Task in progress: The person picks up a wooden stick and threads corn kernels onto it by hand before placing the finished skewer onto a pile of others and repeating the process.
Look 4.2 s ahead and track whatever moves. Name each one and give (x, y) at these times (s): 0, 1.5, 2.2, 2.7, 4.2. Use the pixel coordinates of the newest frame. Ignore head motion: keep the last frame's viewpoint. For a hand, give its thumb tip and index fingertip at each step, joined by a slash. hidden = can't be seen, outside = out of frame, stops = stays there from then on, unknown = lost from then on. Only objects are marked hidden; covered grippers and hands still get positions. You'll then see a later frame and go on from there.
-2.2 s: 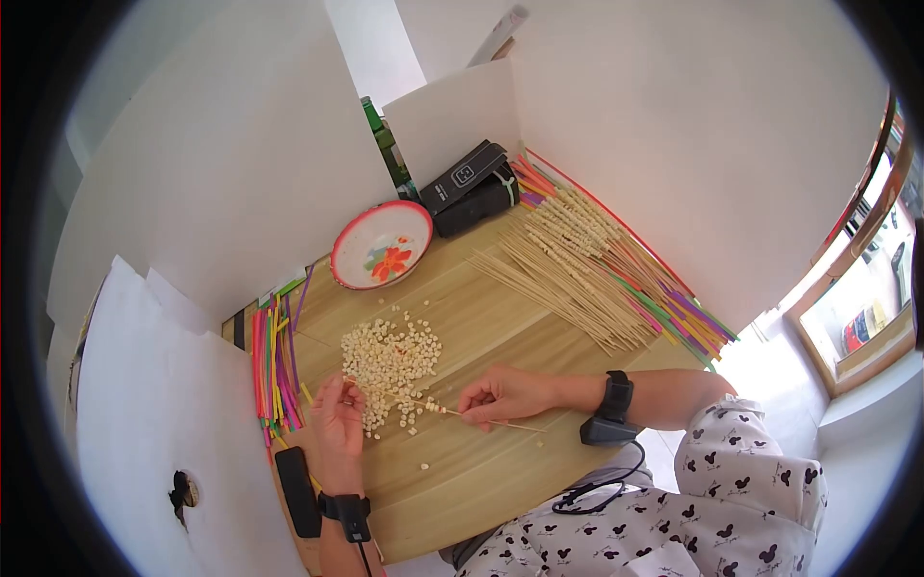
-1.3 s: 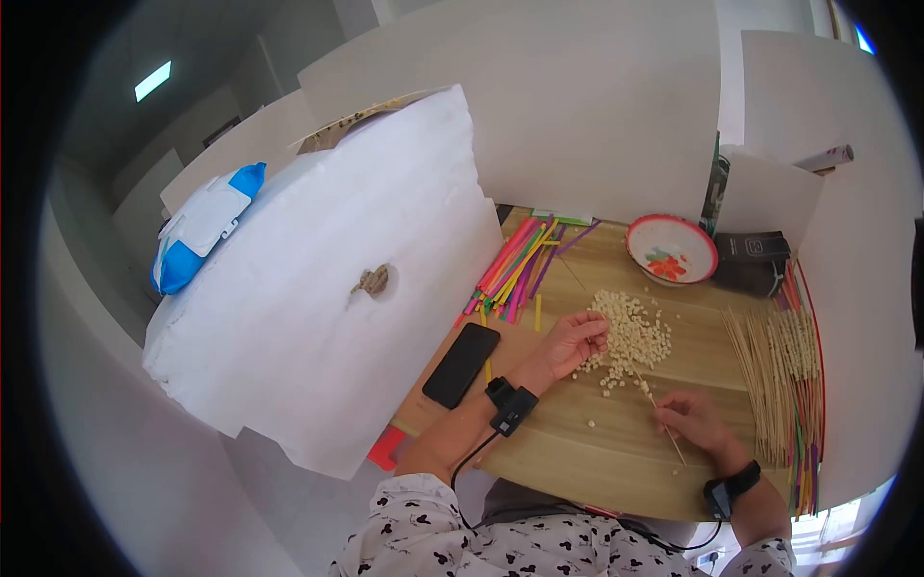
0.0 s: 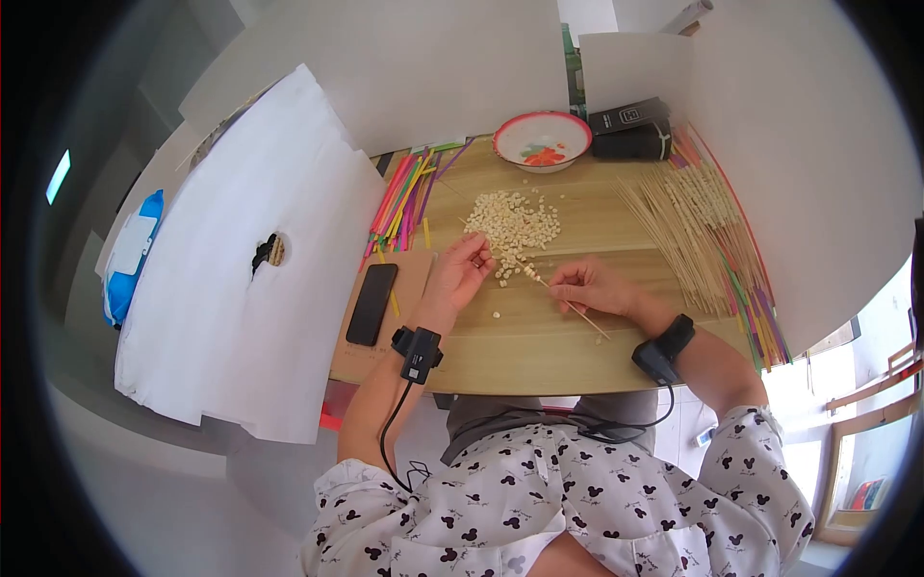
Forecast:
wooden skewer with corn kernels: (524, 267) (541, 243) (543, 244) (554, 229) (549, 245)
pale corn kernel: (497, 314) (497, 314) (504, 240) (509, 190) hidden
left hand: (477, 235)/(480, 237) (514, 243)/(518, 240) (496, 306)/(491, 301) (502, 194)/(505, 187) (479, 218)/(483, 211)
right hand: (552, 293)/(552, 297) (559, 268)/(557, 277) (560, 268)/(560, 276) (568, 253)/(568, 261) (564, 266)/(567, 277)

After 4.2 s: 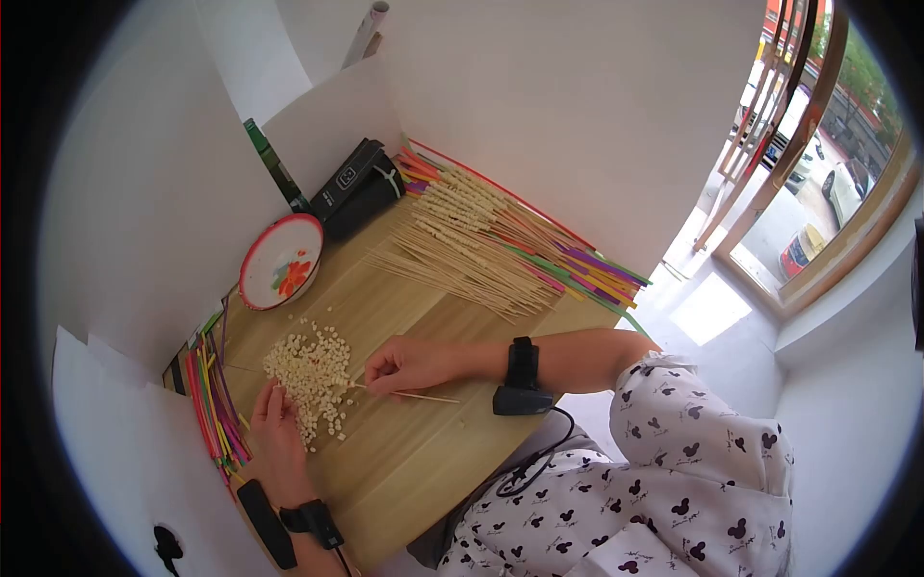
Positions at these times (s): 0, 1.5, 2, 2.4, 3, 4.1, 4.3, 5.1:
wooden skewer with corn kernels: (344, 382) (323, 407) (325, 407) (326, 408) (324, 405) (325, 404) stops
pale corn kernel: hidden (249, 399) (252, 398) (252, 398) (252, 397) (265, 394) (275, 396) (314, 398)
left hand: (274, 392)/(272, 380) (255, 403)/(252, 389) (258, 402)/(256, 389) (260, 401)/(256, 388) (257, 400)/(251, 387) (264, 400)/(267, 393) (274, 400)/(277, 394) (315, 400)/(320, 397)
right hand: (371, 391)/(382, 395) (368, 415)/(374, 418) (369, 415)/(376, 418) (368, 415)/(376, 418) (368, 414)/(375, 417) (366, 410)/(373, 416) (363, 409)/(370, 415) (361, 406)/(366, 409)

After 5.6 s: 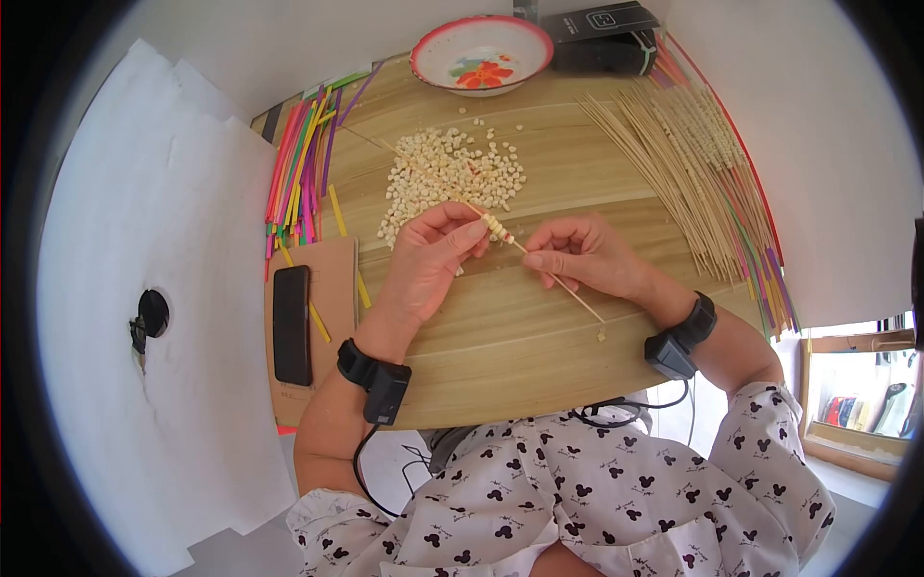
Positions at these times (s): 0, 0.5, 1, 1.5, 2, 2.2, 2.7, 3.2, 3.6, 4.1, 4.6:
wooden skewer with corn kernels: (488, 221) (486, 228) (487, 230) (508, 195) (506, 198) (504, 197) (490, 206) (481, 230) stops
pale corn kernel: hidden hidden hidden hidden (474, 246) (452, 227) (400, 182) (378, 177) (386, 178) (386, 179) (414, 184)
left hand: (478, 224)/(484, 216) (480, 238)/(491, 218) (481, 241)/(490, 221) (452, 215)/(451, 202) (468, 250)/(465, 244) (473, 252)/(468, 245) (397, 189)/(399, 182) (376, 186)/(374, 170) (384, 188)/(382, 173) (385, 187)/(382, 174) (411, 200)/(411, 181)
right hand: (532, 259)/(530, 266) (535, 268)/(533, 275) (536, 271)/(534, 281) (546, 234)/(543, 243) (544, 235)/(542, 244) (544, 236)/(542, 244) (540, 249)/(538, 257) (534, 268)/(534, 270) stops

